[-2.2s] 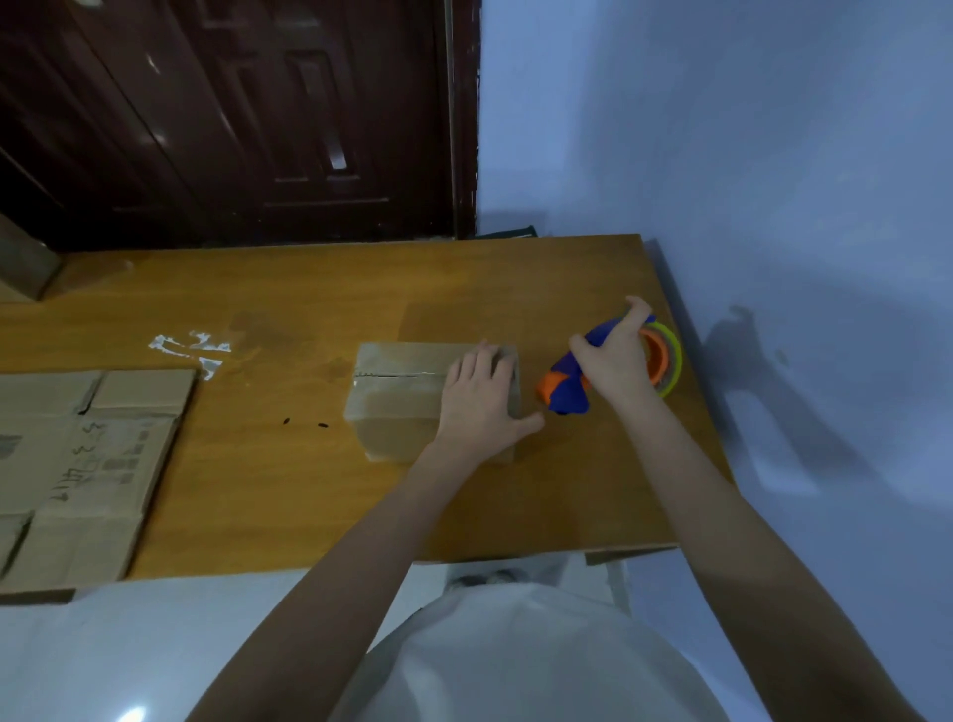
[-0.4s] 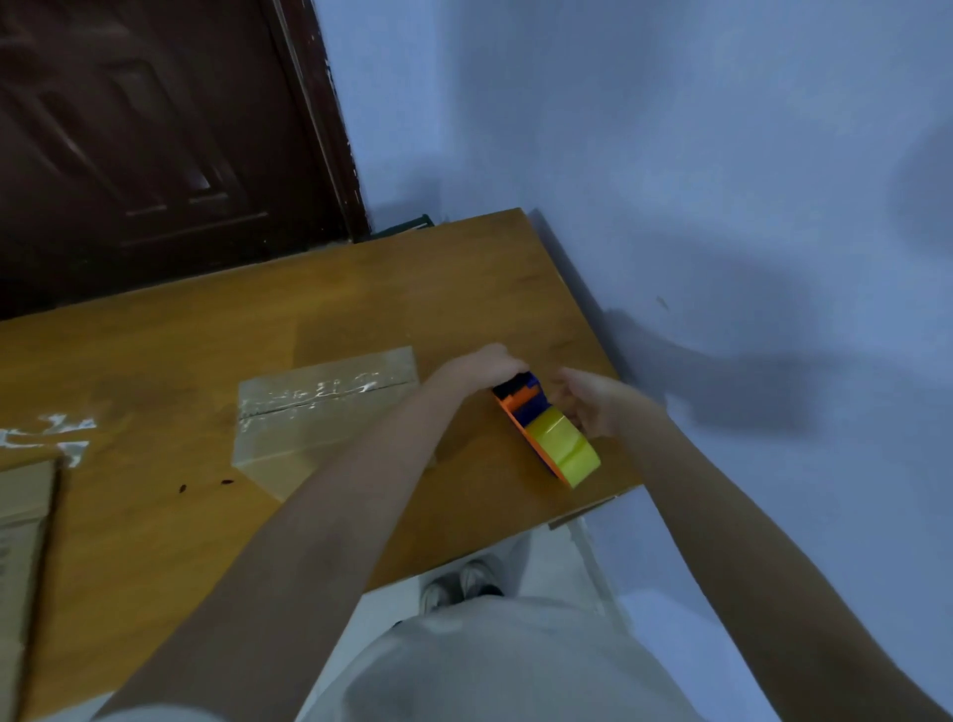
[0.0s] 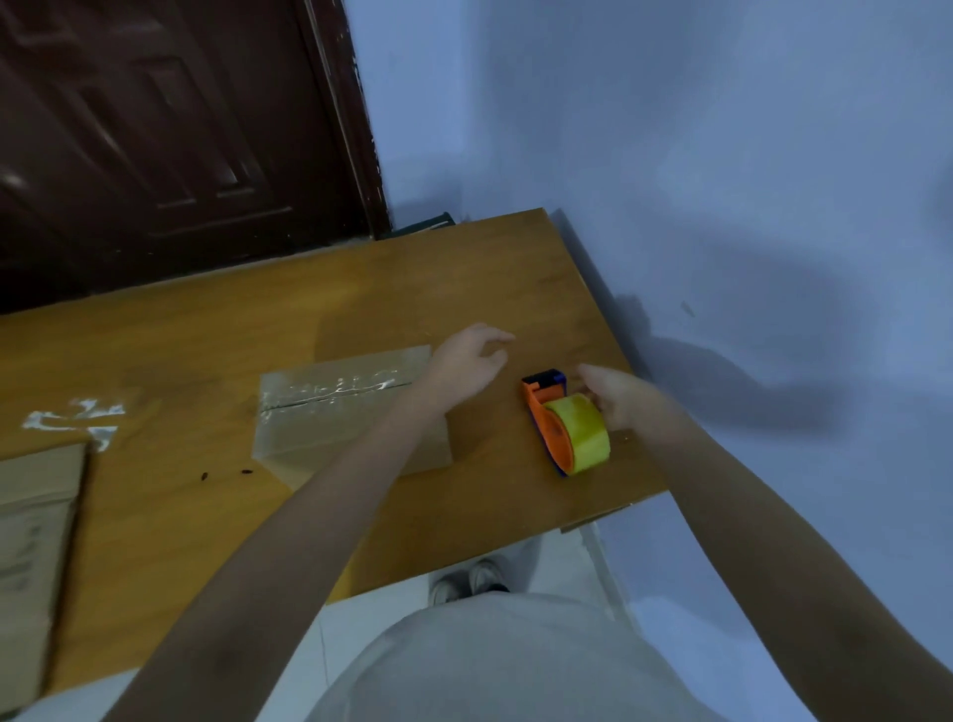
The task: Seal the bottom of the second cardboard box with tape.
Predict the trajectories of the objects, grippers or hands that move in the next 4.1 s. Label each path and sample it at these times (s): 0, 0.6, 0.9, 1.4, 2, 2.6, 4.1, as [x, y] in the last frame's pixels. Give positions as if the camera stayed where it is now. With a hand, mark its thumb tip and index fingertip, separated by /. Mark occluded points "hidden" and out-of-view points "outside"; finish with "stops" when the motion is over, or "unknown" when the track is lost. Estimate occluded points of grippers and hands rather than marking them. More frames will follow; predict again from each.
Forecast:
small brown cardboard box: [351, 415] [351, 415] [351, 415] [351, 415] [350, 421] [388, 395] [370, 389]
left hand: [502, 349]/[513, 338] [375, 403]/[348, 365] [375, 408]/[346, 374] [375, 408]/[346, 375] [333, 397]/[299, 357] [346, 417]/[327, 408] [354, 388]/[325, 360]
right hand: [569, 374]/[563, 395] [437, 362]/[447, 350] [435, 370]/[430, 362] [442, 376]/[429, 393] [449, 413]/[468, 415] [399, 409]/[431, 384] [461, 365]/[473, 337]

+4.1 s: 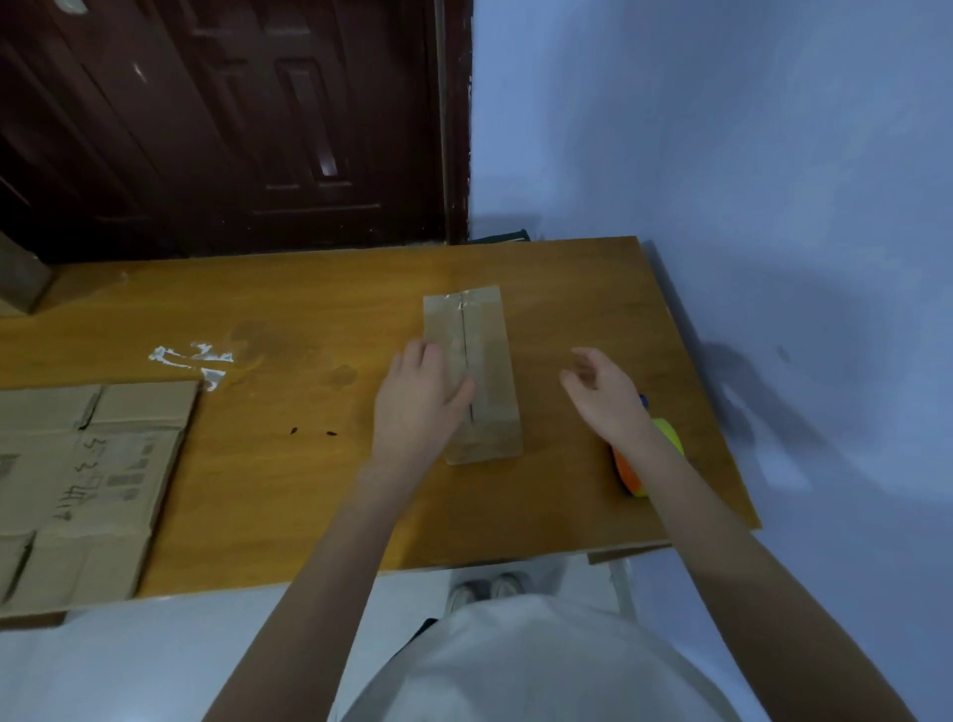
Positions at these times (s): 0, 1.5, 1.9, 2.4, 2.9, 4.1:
orange and blue tape dispenser with yellow tape roll: [646, 450] [685, 398] [648, 372] [578, 348] [532, 345] [533, 336]
left hand: [467, 369]/[441, 340] [708, 409]/[710, 338] [665, 393]/[677, 321] [584, 351]/[587, 290] [520, 348]/[507, 297] [483, 314]/[483, 320]
right hand: [561, 368]/[571, 345] [678, 430]/[707, 424] [629, 397]/[671, 382] [581, 378]/[613, 348] [543, 375]/[564, 338] [537, 374]/[563, 327]

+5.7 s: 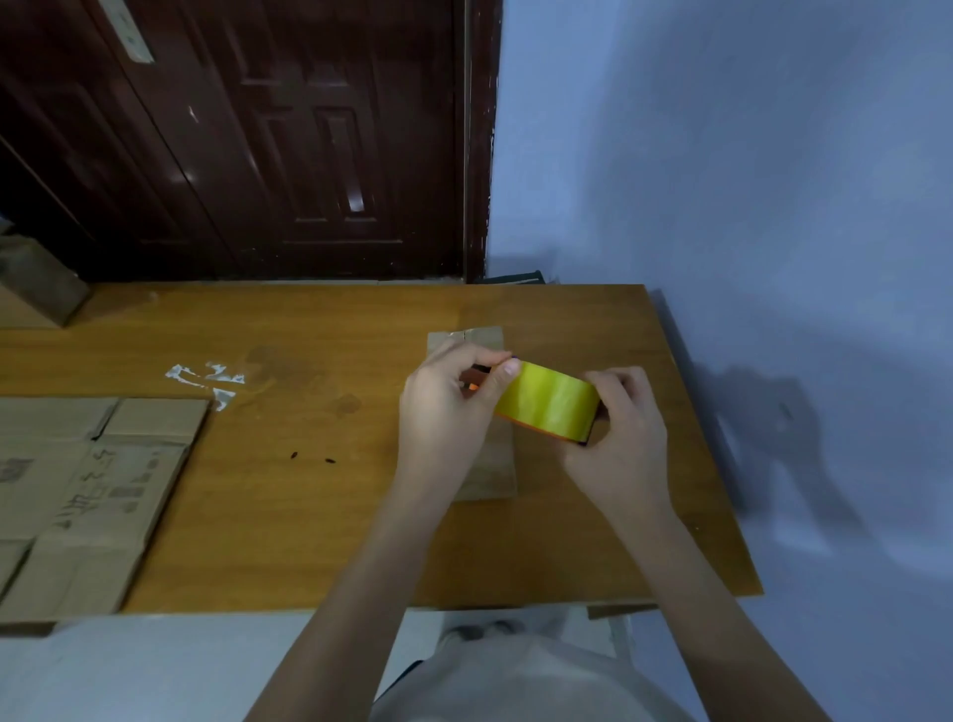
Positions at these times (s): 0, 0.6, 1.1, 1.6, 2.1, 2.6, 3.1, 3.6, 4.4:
orange and blue tape dispenser with yellow tape roll: [539, 399] [525, 400] [516, 407] [520, 412] [534, 404] [538, 410] [543, 416] [534, 421] [539, 430]
left hand: [514, 358]/[515, 356] [469, 368]/[474, 378] [440, 374]/[447, 365] [465, 359]/[497, 374] [539, 413]/[511, 378] [522, 424]/[512, 392] [536, 446]/[524, 393] [515, 439]/[507, 426] [505, 442]/[498, 447]
right hand: [547, 428]/[573, 384] [524, 424]/[549, 385] [530, 436]/[550, 390] [537, 438]/[556, 402] [551, 432]/[570, 391] [560, 437]/[573, 396] [563, 441]/[578, 404] [557, 446]/[568, 405] [567, 451]/[565, 406]

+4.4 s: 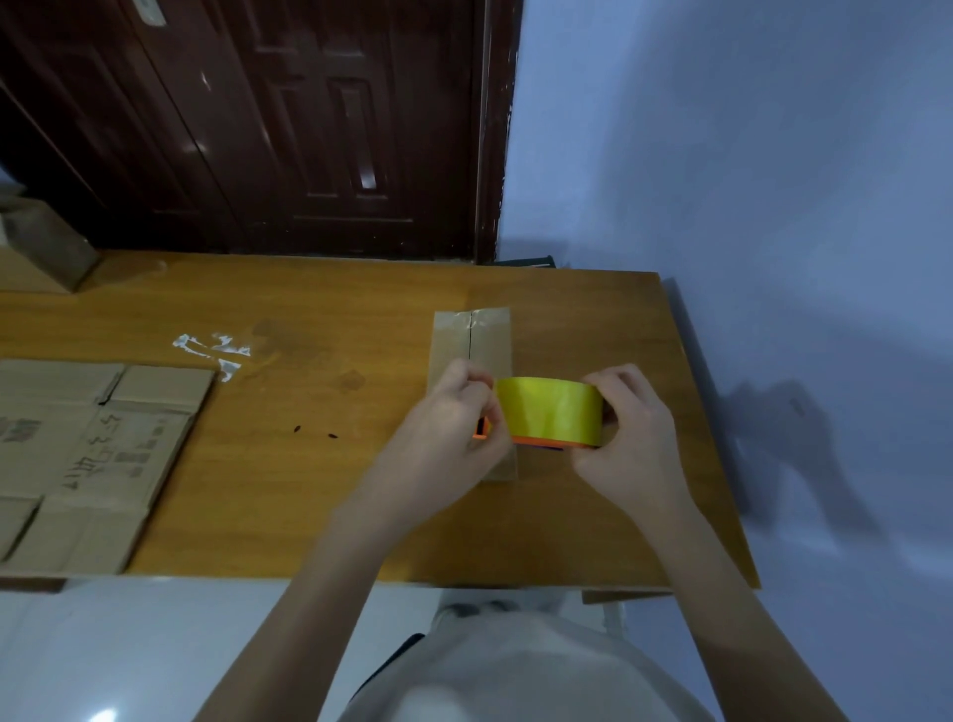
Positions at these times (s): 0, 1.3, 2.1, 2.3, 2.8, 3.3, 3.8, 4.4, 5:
orange and blue tape dispenser with yellow tape roll: [542, 412] [533, 414] [528, 424] [531, 425] [535, 431] [541, 434] [551, 415] [553, 408] [557, 418]
left hand: [507, 423]/[500, 428] [496, 413]/[497, 423] [435, 434]/[450, 415] [466, 403]/[464, 408] [486, 423]/[515, 377] [501, 413]/[500, 411] [516, 373]/[496, 420] [525, 365]/[496, 390] [538, 381]/[507, 399]
right hand: [569, 435]/[570, 390] [560, 437]/[568, 389] [546, 450]/[561, 407] [552, 452]/[566, 406] [556, 455]/[565, 409] [561, 460]/[574, 417] [575, 438]/[594, 406] [569, 439]/[585, 391] [574, 440]/[590, 400]

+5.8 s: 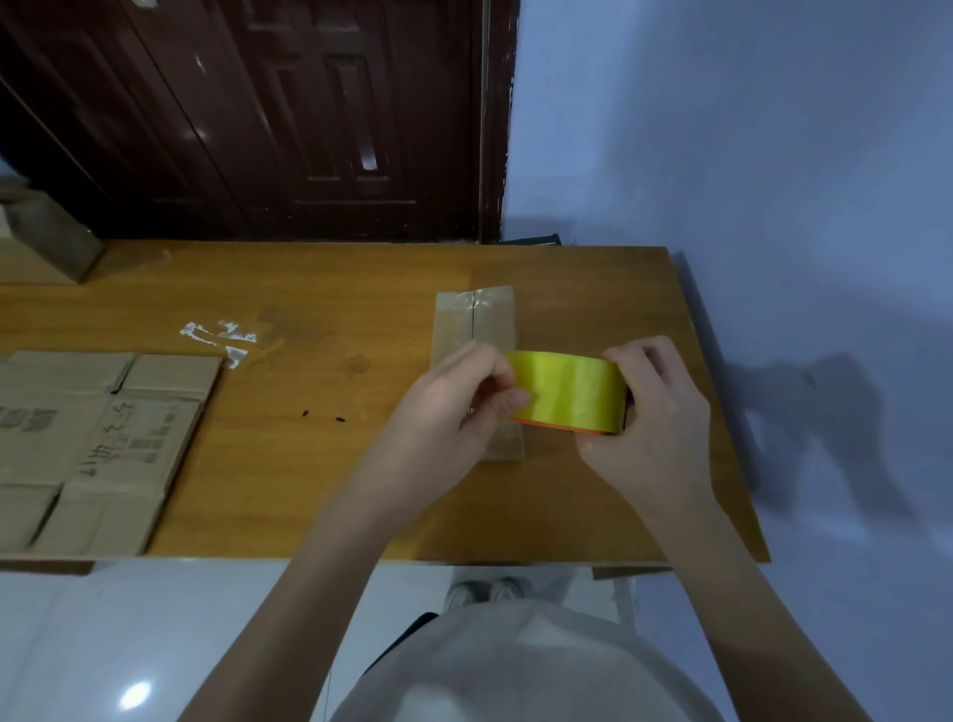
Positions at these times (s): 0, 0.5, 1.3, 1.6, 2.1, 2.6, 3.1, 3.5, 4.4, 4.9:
orange and blue tape dispenser with yellow tape roll: [557, 392] [549, 404] [540, 404] [538, 401] [534, 401] [539, 422] [558, 450] [552, 438] [555, 447] [563, 433]
left hand: [529, 392]/[511, 400] [507, 392]/[504, 410] [449, 377]/[451, 391] [493, 346]/[489, 341] [508, 363]/[511, 351] [504, 411]/[508, 381] [520, 431]/[528, 407] [532, 428]/[526, 401] [513, 415]/[522, 407] [529, 409]/[530, 405]
right hand: [574, 408]/[591, 369] [578, 419]/[582, 383] [575, 424]/[585, 395] [574, 415]/[583, 384] [566, 412]/[577, 376] [571, 426]/[575, 392] [582, 442]/[592, 415] [581, 434]/[587, 404] [590, 442]/[588, 413] [597, 439]/[599, 404]

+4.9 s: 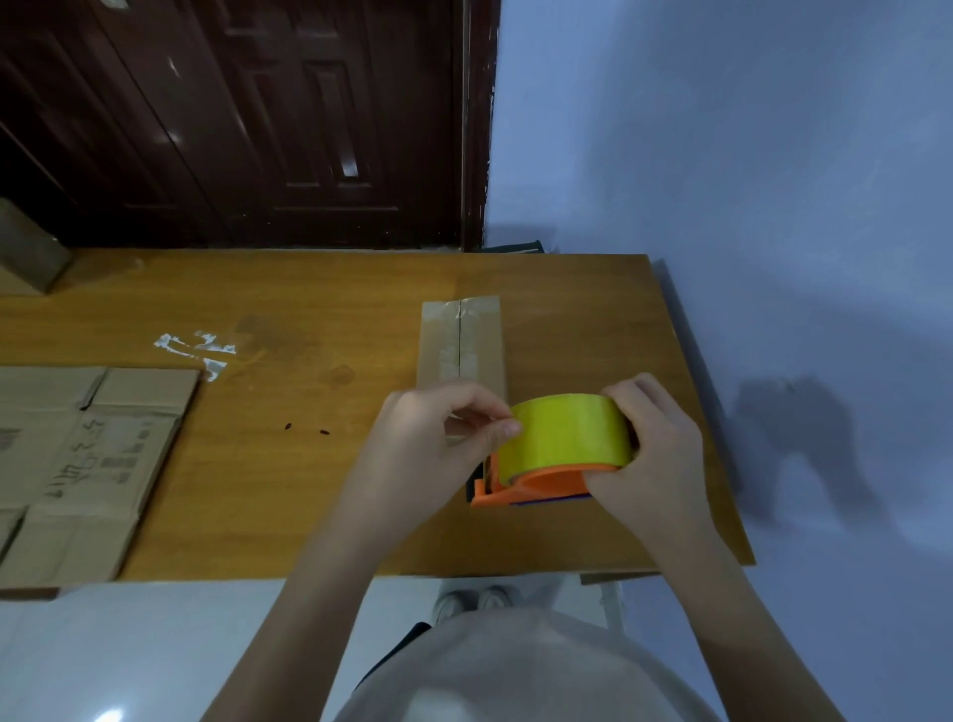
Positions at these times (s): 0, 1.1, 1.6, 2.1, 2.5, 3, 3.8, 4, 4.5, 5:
orange and blue tape dispenser with yellow tape roll: [555, 447] [577, 443] [568, 441] [565, 421] [563, 416] [579, 404] [582, 404] [580, 404] [578, 408] [573, 412]
left hand: [521, 424]/[522, 420] [527, 422]/[532, 413] [529, 420]/[527, 405] [509, 390]/[504, 399] [493, 379]/[488, 391] [536, 391]/[540, 364] [526, 375]/[521, 383] [522, 377]/[515, 384] [520, 385]/[516, 388] [497, 369]/[513, 360]
right hand: [590, 452]/[589, 415] [610, 443]/[610, 411] [599, 439]/[602, 409] [593, 424]/[603, 398] [593, 424]/[605, 393] [604, 418]/[617, 382] [601, 414]/[614, 382] [601, 415]/[612, 381] [602, 422]/[613, 387] [606, 422]/[615, 396]

